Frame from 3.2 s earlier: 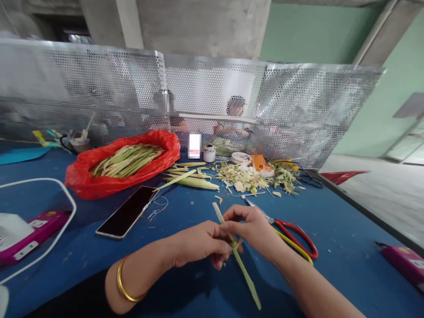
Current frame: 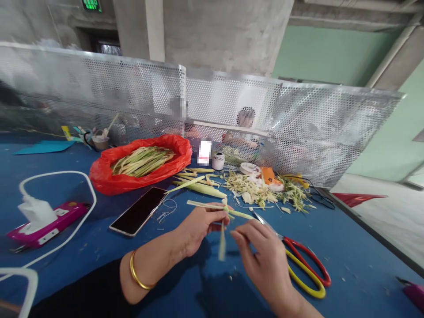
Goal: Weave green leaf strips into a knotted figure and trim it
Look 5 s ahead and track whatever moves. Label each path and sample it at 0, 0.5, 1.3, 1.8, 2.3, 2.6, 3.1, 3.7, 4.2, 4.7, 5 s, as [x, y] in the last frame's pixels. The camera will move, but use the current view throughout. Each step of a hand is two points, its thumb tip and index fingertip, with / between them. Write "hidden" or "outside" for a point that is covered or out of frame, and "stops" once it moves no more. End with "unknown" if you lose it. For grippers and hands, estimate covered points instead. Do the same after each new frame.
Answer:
knotted green leaf-strip figure: [226, 209] [228, 219] [234, 229] [237, 230] [237, 233] [239, 246] [232, 213] [230, 215] [231, 214] [229, 218] [231, 219]
left hand: [235, 216]/[234, 213] [238, 216]/[233, 224] [245, 230]/[239, 235] [242, 224]/[240, 239] [244, 225]/[243, 243] [251, 245]/[247, 262] [239, 218]/[240, 216] [237, 218]/[235, 214] [231, 216]/[231, 211] [236, 214]/[232, 213] [237, 217]/[231, 218]
right hand: [236, 230]/[235, 239] [237, 228]/[242, 247] [237, 219]/[240, 231] [241, 215]/[245, 231] [250, 210]/[252, 215] [232, 226]/[237, 236] [245, 223]/[242, 229] [229, 232]/[234, 250] [246, 219]/[244, 215] [243, 217]/[240, 221] [238, 220]/[237, 222]

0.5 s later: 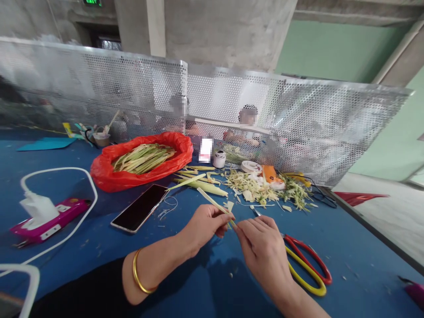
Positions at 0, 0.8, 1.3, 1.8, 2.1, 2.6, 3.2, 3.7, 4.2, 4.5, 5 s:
knotted green leaf-strip figure: [229, 217] [235, 226] [238, 228] [238, 231] [240, 244] [233, 211] [230, 213] [232, 212] [230, 216] stops
left hand: [239, 214]/[234, 222] [246, 228]/[240, 233] [243, 222]/[241, 237] [245, 223]/[244, 241] [252, 243]/[247, 260] [240, 216]/[241, 215] [238, 216]/[236, 212] [232, 214]/[232, 209] [237, 212]/[233, 211] [238, 215]/[232, 215] [238, 220]/[230, 216]
right hand: [238, 226]/[242, 245] [238, 217]/[241, 229] [242, 213]/[246, 229] [252, 208]/[253, 213] [233, 224]/[238, 234] [246, 221]/[243, 227] [230, 230]/[234, 248] [247, 217]/[245, 213] [244, 215]/[241, 219] [239, 218]/[237, 220] [237, 221]/[236, 227]

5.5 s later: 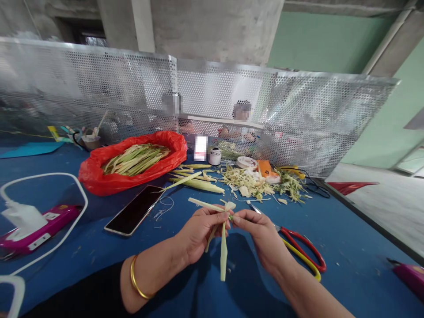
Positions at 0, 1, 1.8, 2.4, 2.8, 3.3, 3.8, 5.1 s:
knotted green leaf-strip figure: [226, 214] [224, 209] [230, 229] [233, 235] [232, 232] [230, 212] [227, 213] [231, 230]
left hand: [231, 214]/[231, 215] [228, 204]/[230, 205] [237, 230]/[241, 231] [240, 238]/[242, 243] [240, 232]/[242, 241] [234, 215]/[237, 210] [233, 216]/[234, 213] [236, 228]/[236, 239]
right hand: [232, 217]/[233, 225] [233, 220]/[239, 234] [235, 214]/[237, 221] [237, 214]/[235, 210] [236, 217]/[233, 218] [217, 227]/[221, 245] [219, 233]/[225, 254] [239, 226]/[235, 230]

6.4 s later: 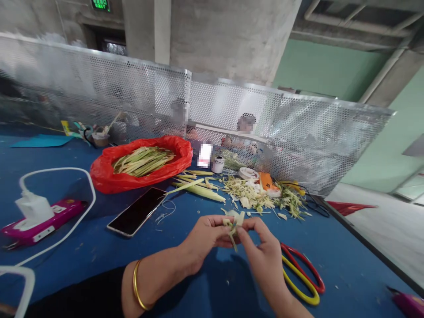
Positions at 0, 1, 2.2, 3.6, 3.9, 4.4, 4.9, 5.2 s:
knotted green leaf-strip figure: [233, 223] [224, 217] [234, 230] [232, 228] [233, 231] stops
left hand: [242, 228]/[242, 226] [230, 217]/[228, 214] [240, 236]/[239, 239] [233, 232]/[232, 226] [233, 235]/[233, 233] [229, 238]/[234, 234] [230, 238]/[236, 229] [230, 239]/[237, 231]
right hand: [241, 227]/[241, 234] [240, 228]/[229, 227] [238, 227]/[241, 236] [236, 229]/[242, 222] [235, 231]/[241, 224] [237, 235]/[238, 225] [236, 232]/[238, 230] [237, 232]/[237, 228]

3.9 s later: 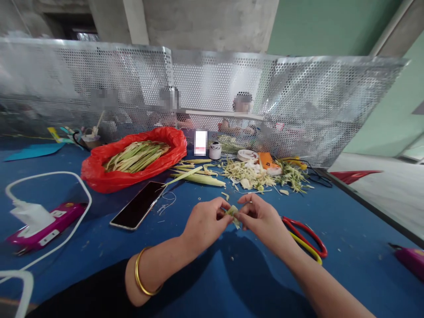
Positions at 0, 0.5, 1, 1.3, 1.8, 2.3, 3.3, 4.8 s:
knotted green leaf-strip figure: [233, 213] [234, 216] [233, 215] [233, 215] [232, 216] [233, 217] [241, 232] [240, 229]
left hand: [232, 217]/[232, 214] [229, 220]/[234, 215] [230, 220]/[236, 210] [230, 220]/[237, 212] [229, 222]/[235, 205] [227, 223]/[232, 215] [235, 234]/[243, 225] [230, 230]/[236, 229]
right hand: [234, 212]/[239, 205] [236, 216]/[237, 206] [235, 214]/[237, 211] [236, 214]/[236, 210] [234, 213]/[230, 204] [233, 214]/[230, 213] [235, 217]/[239, 222] [235, 211]/[240, 217]

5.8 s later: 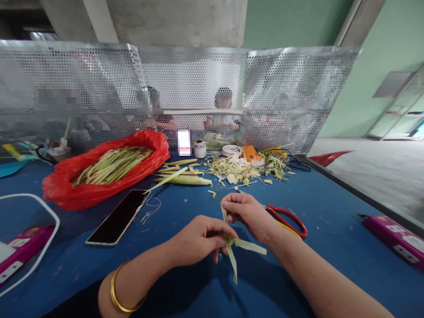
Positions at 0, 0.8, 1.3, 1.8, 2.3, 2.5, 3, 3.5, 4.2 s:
knotted green leaf-strip figure: [231, 241] [230, 233] [231, 241] [220, 221] [223, 221] [223, 221] [207, 200] [206, 201] [209, 206]
left hand: [226, 245]/[237, 245] [232, 239]/[231, 229] [230, 249]/[242, 247] [223, 226]/[227, 223] [227, 221]/[230, 224] [229, 228]/[231, 226] [214, 206]/[215, 202] [215, 204]/[213, 202] [216, 205]/[213, 206]
right hand: [219, 204]/[224, 209] [222, 198]/[227, 205] [218, 207]/[221, 211] [224, 210]/[217, 204] [223, 197]/[228, 205] [221, 198]/[228, 205] [216, 212]/[221, 223] [216, 221]/[223, 232] [219, 210]/[224, 221]

